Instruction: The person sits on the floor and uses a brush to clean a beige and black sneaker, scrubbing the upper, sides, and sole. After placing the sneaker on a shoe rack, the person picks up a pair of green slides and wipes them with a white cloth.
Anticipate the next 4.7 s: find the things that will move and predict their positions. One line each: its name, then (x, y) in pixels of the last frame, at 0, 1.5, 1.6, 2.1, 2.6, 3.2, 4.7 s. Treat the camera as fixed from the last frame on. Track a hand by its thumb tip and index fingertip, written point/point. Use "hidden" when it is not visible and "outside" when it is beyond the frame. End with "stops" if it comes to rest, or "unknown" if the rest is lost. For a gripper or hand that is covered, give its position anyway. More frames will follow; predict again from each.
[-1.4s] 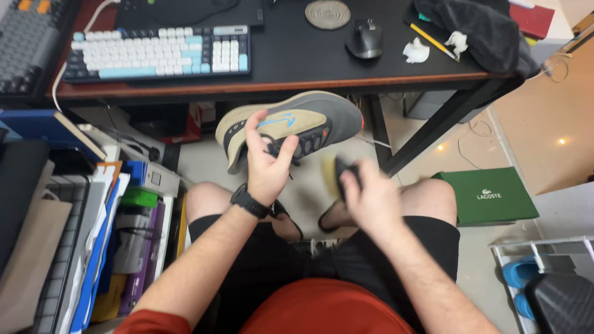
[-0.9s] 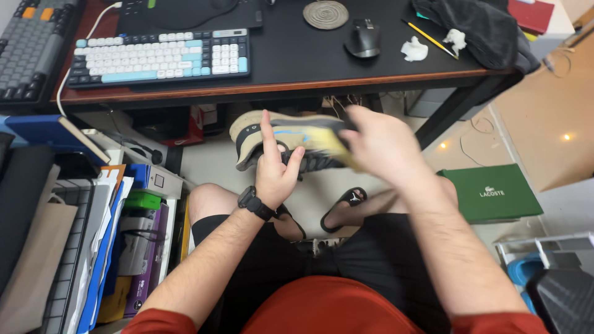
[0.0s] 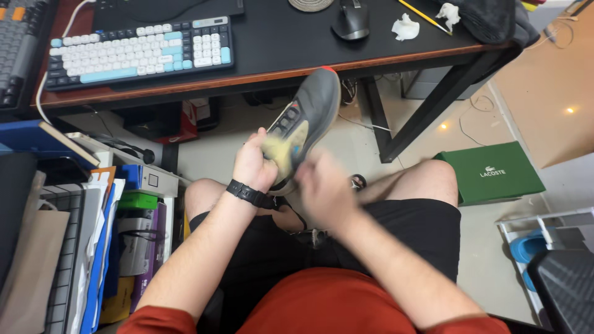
beige and black sneaker: (302, 125) (303, 121) (301, 118) (299, 118) (300, 120) (280, 104) (297, 111)
black brush with yellow bristles: (290, 156) (393, 45) (408, 47) (338, 117) (413, 62) (312, 171) (407, 22)
left hand: (261, 127)/(266, 127) (274, 132)/(259, 122) (271, 131)/(261, 124) (271, 132)/(256, 121) (268, 131)/(260, 125) (253, 121)/(256, 113) (271, 130)/(252, 112)
right hand: (306, 169)/(307, 160) (416, 46)/(430, 45) (429, 60)/(439, 58) (352, 106)/(362, 106) (439, 63)/(453, 61) (324, 160)/(334, 156) (426, 31)/(443, 28)

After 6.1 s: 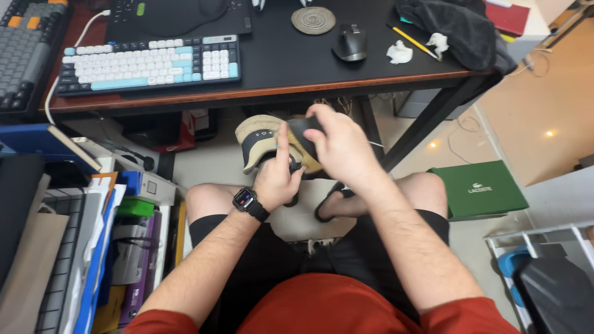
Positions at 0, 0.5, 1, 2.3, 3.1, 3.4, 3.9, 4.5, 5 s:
beige and black sneaker: (277, 144) (268, 146) (286, 146) (297, 157) (293, 150) (300, 147) (302, 149) (299, 162) (313, 179)
black brush with yellow bristles: (303, 135) (291, 129) (313, 132) (319, 160) (328, 147) (354, 138) (349, 145) (336, 165) (387, 183)
left hand: (302, 168)/(278, 121) (297, 164)/(273, 121) (298, 165)/(270, 118) (282, 142)/(261, 123) (292, 151)/(262, 123) (291, 165)/(261, 124) (291, 153)/(262, 123) (285, 159)/(265, 130) (312, 171)/(312, 146)
right hand: (317, 136)/(320, 119) (304, 128)/(306, 112) (317, 129)/(315, 114) (338, 151)/(348, 140) (348, 142)/(358, 132) (358, 130)/(370, 121) (367, 135)/(377, 127) (366, 156)/(374, 148) (375, 184)/(384, 179)

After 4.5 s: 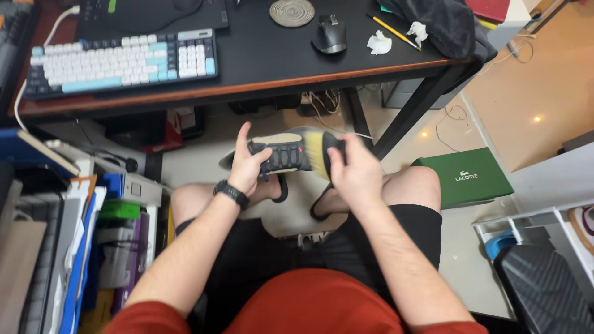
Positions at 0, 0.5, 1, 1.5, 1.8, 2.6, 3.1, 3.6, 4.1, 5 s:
beige and black sneaker: (286, 153) (301, 170) (322, 168) (316, 163) (303, 161) (354, 131) (481, 128) outside outside outside
black brush with yellow bristles: (322, 154) (374, 172) (387, 166) (332, 59) (271, 36) (234, 46) hidden hidden hidden hidden
left hand: (271, 150)/(250, 121) (299, 162)/(300, 136) (310, 150)/(309, 131) (305, 147)/(302, 133) (298, 144)/(295, 131) (332, 119)/(337, 116) (469, 123)/(482, 127) outside outside outside
right hand: (349, 144)/(358, 136) (362, 172)/(372, 167) (406, 164)/(417, 161) (333, 82)/(359, 87) (273, 41)/(290, 38) (424, 126)/(424, 131) (494, 168)/(459, 155) outside outside outside

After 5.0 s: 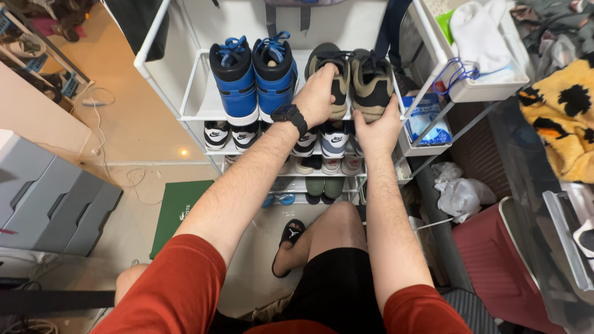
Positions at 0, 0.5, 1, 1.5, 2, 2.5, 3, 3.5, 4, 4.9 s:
beige and black sneaker: (329, 79) (358, 67) (358, 67) (358, 67) (358, 67) (358, 67) (358, 67) hidden hidden hidden
green slide sandal: (315, 186) (315, 186) (315, 186) (315, 186) (223, 179) (183, 157) (157, 148) (144, 168) (140, 159) (161, 333)
green slide sandal: (333, 186) (333, 186) (333, 186) (333, 186) (237, 177) (221, 160) (201, 149) (188, 163) (186, 160) outside
left hand: (327, 99)/(336, 75) (360, 97)/(356, 65) (341, 164)/(333, 150) (297, 200)/(293, 197) (257, 189)/(253, 190) (234, 187)/(236, 191) (216, 188)/(215, 190) (204, 205)/(208, 208) (204, 197)/(207, 200) (235, 209)/(244, 207)
right hand: (356, 113)/(388, 94) (390, 118)/(423, 115) (363, 165)/(377, 167) (312, 190)/(311, 198) (271, 179)/(268, 184) (259, 189)/(258, 192) (248, 184)/(247, 184) (244, 194)/(245, 194) (246, 199)/(246, 200) (245, 211)/(238, 215)

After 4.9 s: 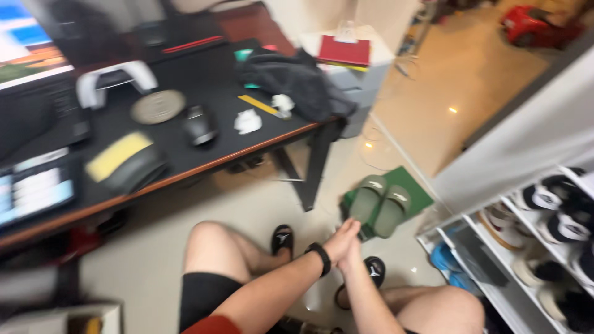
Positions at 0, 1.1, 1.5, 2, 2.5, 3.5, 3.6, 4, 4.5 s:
green slide sandal: (392, 211) (392, 211) (392, 211) (392, 211) (392, 211) (279, 314) (285, 321) (248, 317) (255, 297)
white wiping cloth: (247, 122) (307, 188) (296, 204) (288, 206) (333, 244) (350, 303) (351, 294) (367, 283) (319, 261)
left hand: (356, 219)/(354, 216) (296, 278)/(287, 278) (282, 263)/(274, 255) (261, 249)/(267, 253) (256, 255)/(266, 255) outside outside outside outside
right hand: (358, 222)/(341, 218) (303, 222)/(314, 208) (292, 243)/(296, 241) (284, 248)/(282, 239) (322, 280)/(323, 276) outside outside outside outside

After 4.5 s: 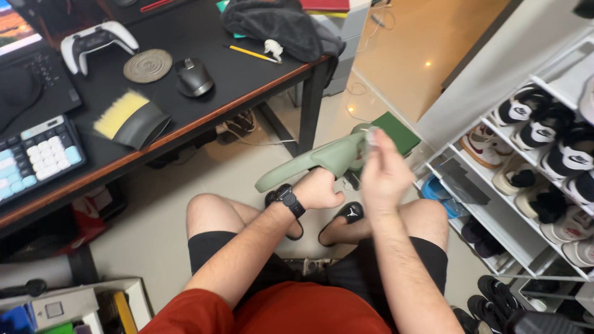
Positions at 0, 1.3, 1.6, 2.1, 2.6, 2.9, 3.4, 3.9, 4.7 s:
green slide sandal: (317, 161) (314, 156) (309, 158) (311, 152) (309, 158) (316, 158) (317, 158) (319, 148) (322, 156)
white wiping cloth: (372, 137) (346, 164) (371, 141) (330, 169) (310, 142) (337, 166) (317, 142) (344, 170) (341, 142)
left hand: (341, 195)/(353, 161) (339, 207)/(354, 143) (306, 158)/(344, 139) (264, 128)/(335, 124) (268, 131)/(334, 129) (262, 131)/(335, 133) (263, 130)/(331, 129) (248, 129)/(324, 117) (257, 133)/(333, 124)
right hand: (378, 152)/(378, 136) (357, 184)/(343, 175) (380, 147)/(376, 135) (346, 179)/(335, 165) (330, 143)/(318, 128) (352, 171)/(341, 156) (329, 143)/(316, 129) (356, 181)/(351, 168) (346, 166)/(335, 150)

